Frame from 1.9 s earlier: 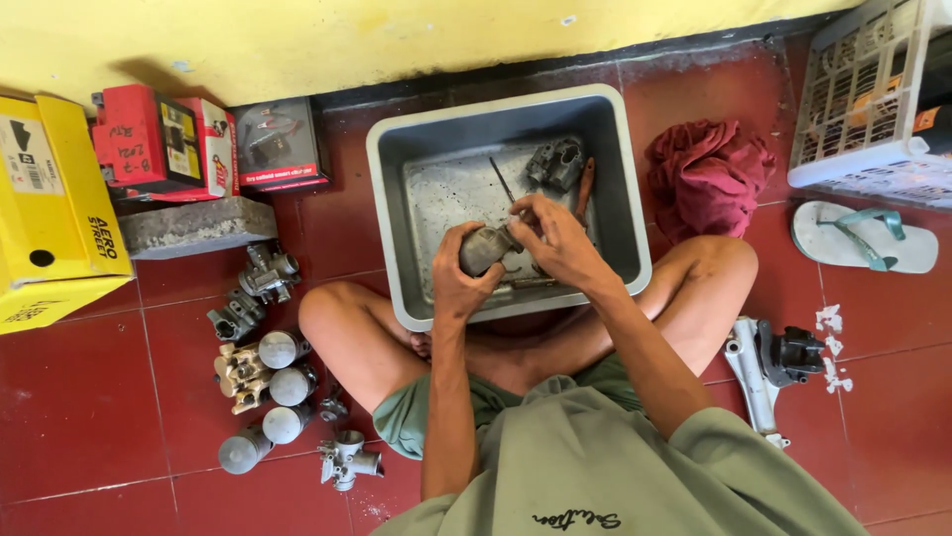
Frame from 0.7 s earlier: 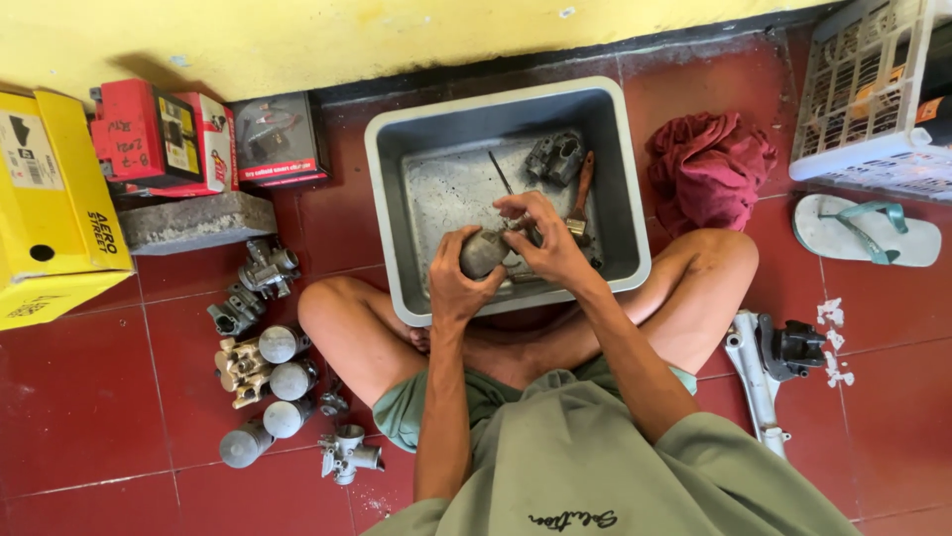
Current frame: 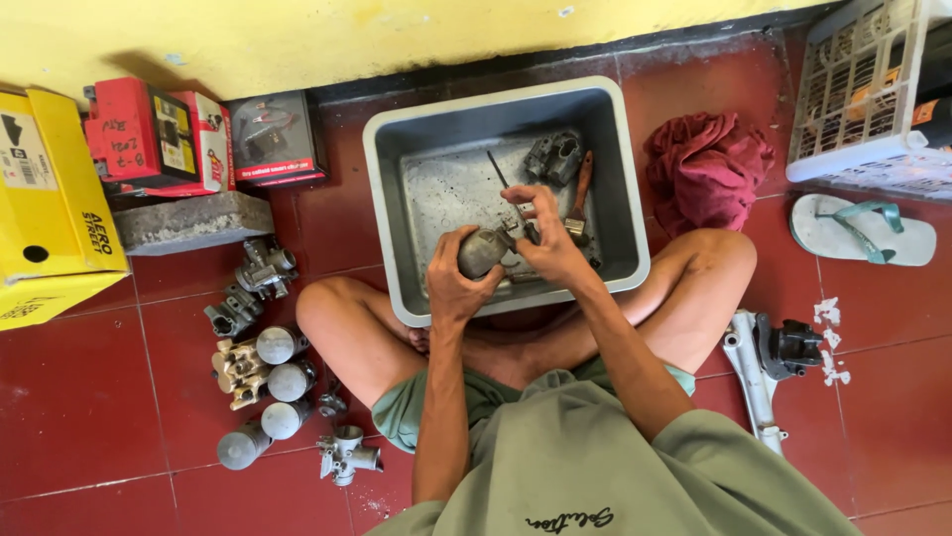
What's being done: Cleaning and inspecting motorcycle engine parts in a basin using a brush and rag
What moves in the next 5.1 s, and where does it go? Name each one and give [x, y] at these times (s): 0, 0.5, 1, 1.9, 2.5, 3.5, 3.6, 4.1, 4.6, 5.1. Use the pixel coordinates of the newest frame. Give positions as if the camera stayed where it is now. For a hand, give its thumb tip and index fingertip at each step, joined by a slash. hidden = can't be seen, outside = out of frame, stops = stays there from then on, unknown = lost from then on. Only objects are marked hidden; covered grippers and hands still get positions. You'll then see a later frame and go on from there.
right hand: [518, 243]/[502, 193] [511, 218]/[514, 199] [511, 223]/[509, 201] [511, 216]/[507, 213] [507, 211]/[509, 209] [503, 220]/[506, 229] [503, 225]/[503, 229] [504, 221]/[524, 241] [510, 232]/[508, 230] [510, 229]/[506, 227]

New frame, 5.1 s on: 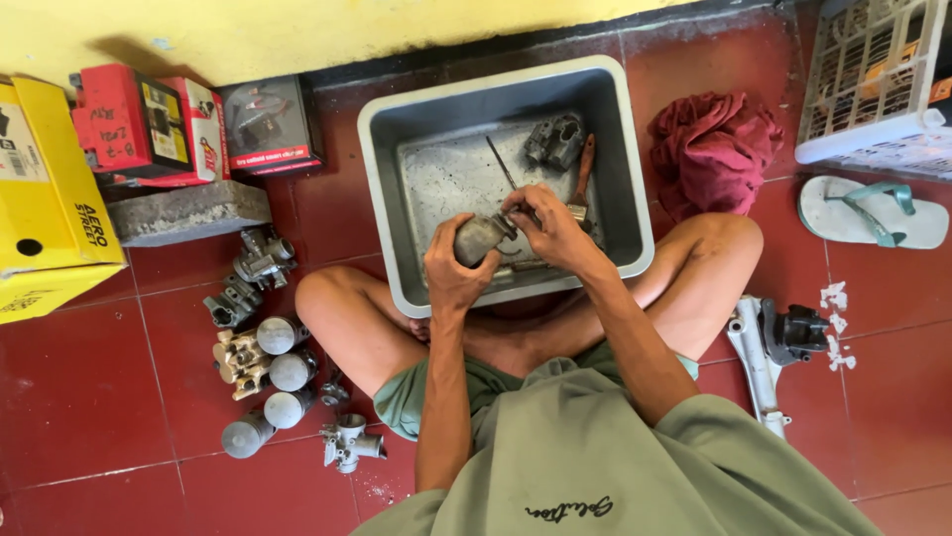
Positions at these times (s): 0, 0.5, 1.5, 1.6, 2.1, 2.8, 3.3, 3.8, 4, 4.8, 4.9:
metal carburetor float bowl: [479, 238] [481, 241] [475, 234] [479, 235] [480, 222] [475, 211] [454, 206] [446, 220] [433, 217] [411, 196] [412, 197]
paintbrush with reddish-brown handle: [583, 173] [583, 173] [583, 173] [583, 173] [585, 157] [561, 214] [554, 220] [521, 181] stops
long black-handled screwdriver: [504, 170] [504, 170] [504, 170] [504, 170] [504, 170] [504, 170] [504, 170] [504, 170] [515, 192] [466, 251] [469, 256]
left hand: [494, 248]/[473, 213] [495, 250]/[474, 214] [487, 238]/[466, 208] [490, 238]/[471, 209] [473, 231]/[460, 190] [469, 209]/[457, 197] [416, 199]/[436, 186] [419, 222]/[430, 207] [410, 216]/[426, 206] [379, 194]/[381, 189] [373, 193]/[378, 188]
right hand: [511, 215]/[507, 213] [515, 214]/[512, 204] [602, 239]/[592, 217] [596, 230]/[592, 208] [576, 195]/[592, 181] [544, 219]/[544, 207] [550, 223]/[552, 221] [542, 242]/[558, 246] [515, 219]/[531, 201] [491, 268]/[472, 247] [484, 272]/[464, 249]

